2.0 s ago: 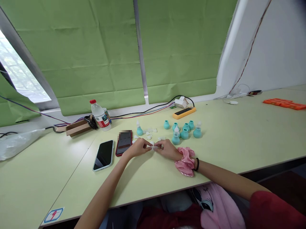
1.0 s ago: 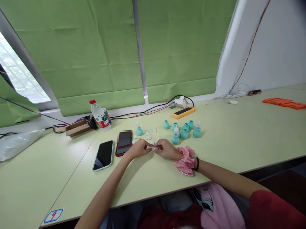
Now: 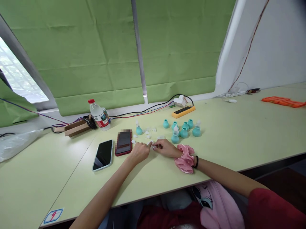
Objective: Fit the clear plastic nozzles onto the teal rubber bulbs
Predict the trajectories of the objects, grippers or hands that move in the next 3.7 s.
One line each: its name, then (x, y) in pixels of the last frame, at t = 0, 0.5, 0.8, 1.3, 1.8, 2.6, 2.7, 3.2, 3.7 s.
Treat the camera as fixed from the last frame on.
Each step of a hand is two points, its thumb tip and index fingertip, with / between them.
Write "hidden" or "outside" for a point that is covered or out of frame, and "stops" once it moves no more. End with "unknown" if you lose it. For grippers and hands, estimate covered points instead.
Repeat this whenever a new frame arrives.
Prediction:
left hand: (147, 148)/(151, 142) (148, 146)/(151, 143) (149, 148)/(152, 143) (147, 148)/(152, 144) (148, 150)/(151, 147) (147, 145)/(147, 140) (150, 146)/(150, 146) (151, 145)/(150, 150) (152, 150)/(154, 144)
right hand: (154, 149)/(152, 149) (154, 149)/(154, 150) (154, 149)/(155, 151) (154, 149)/(152, 149) (154, 149)/(152, 149) (153, 148)/(150, 145) (153, 148)/(149, 144) (155, 142)/(152, 134) (184, 132)/(187, 129)

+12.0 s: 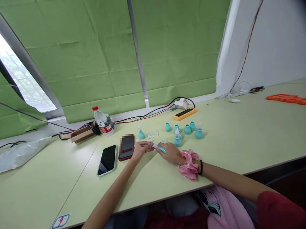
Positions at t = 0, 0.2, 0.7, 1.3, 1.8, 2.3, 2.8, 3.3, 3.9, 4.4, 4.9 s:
clear plastic nozzle: (155, 146) (155, 148) (156, 149) (153, 140) (158, 137) (172, 138) (186, 130) (189, 130) stops
teal rubber bulb: (162, 149) (163, 150) (166, 155) (164, 151) (166, 149) (178, 142) (187, 137) (188, 139) stops
left hand: (152, 144)/(154, 144) (153, 146)/(154, 144) (153, 146)/(155, 146) (146, 135)/(152, 138) (136, 148)/(141, 145) (149, 146)/(151, 144) (139, 140)/(140, 138) (136, 142)/(138, 141) (139, 145)/(141, 145) (147, 147)/(151, 143) (151, 149)/(154, 145)
right hand: (157, 150)/(158, 150) (157, 151)/(159, 150) (157, 150)/(157, 154) (157, 143)/(156, 148) (160, 141)/(160, 145) (171, 143)/(170, 139) (185, 133)/(188, 132) (187, 131)/(191, 123) (147, 142)/(146, 135) (156, 147)/(152, 143) (159, 145)/(153, 142)

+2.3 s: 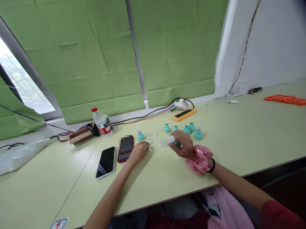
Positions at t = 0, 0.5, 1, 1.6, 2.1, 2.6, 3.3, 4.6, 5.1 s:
clear plastic nozzle: (171, 139) (185, 131) (188, 131) stops
teal rubber bulb: (177, 142) (186, 138) (187, 140) stops
left hand: (148, 147)/(150, 145) (138, 141)/(139, 139) (135, 143)/(137, 142) (138, 146)/(140, 146) (146, 148)/(151, 143) (151, 150)/(153, 146) (153, 150)/(157, 143) (158, 153)/(161, 152) (158, 153)/(160, 155)
right hand: (170, 144)/(169, 140) (184, 134)/(187, 132) (186, 132)/(190, 124) (146, 142)/(145, 136) (155, 148)/(151, 144) (158, 146)/(153, 143) (163, 143)/(153, 144) (162, 150)/(161, 148) (161, 146)/(160, 146)

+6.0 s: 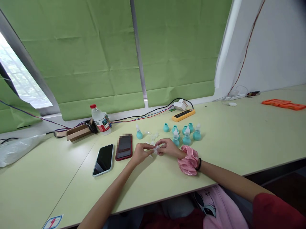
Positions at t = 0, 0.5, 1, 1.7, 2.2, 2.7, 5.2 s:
teal rubber bulb: (175, 128) (175, 128) (175, 128) (175, 128) (175, 128) (175, 128) (169, 119)
right hand: (157, 150)/(156, 147) (156, 148)/(157, 145) (157, 145)/(158, 144) (158, 146)/(159, 145) (158, 150)/(157, 144) (158, 151)/(158, 145) (167, 108)/(165, 106)

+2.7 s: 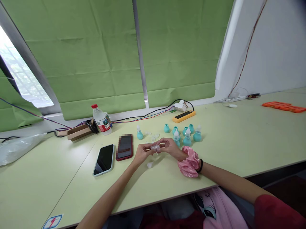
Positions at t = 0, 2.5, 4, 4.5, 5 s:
clear plastic nozzle: (155, 148) (154, 148) (154, 153) stops
teal rubber bulb: (175, 130) (170, 119) (163, 156) (164, 156) (165, 154)
left hand: (157, 150)/(159, 147) (157, 153)/(156, 149) (156, 155)/(155, 158) (158, 158)/(155, 161) (158, 157)/(159, 152)
right hand: (159, 151)/(158, 146) (168, 109)/(166, 107) (162, 157)/(163, 156) (163, 162)/(165, 161) unknown

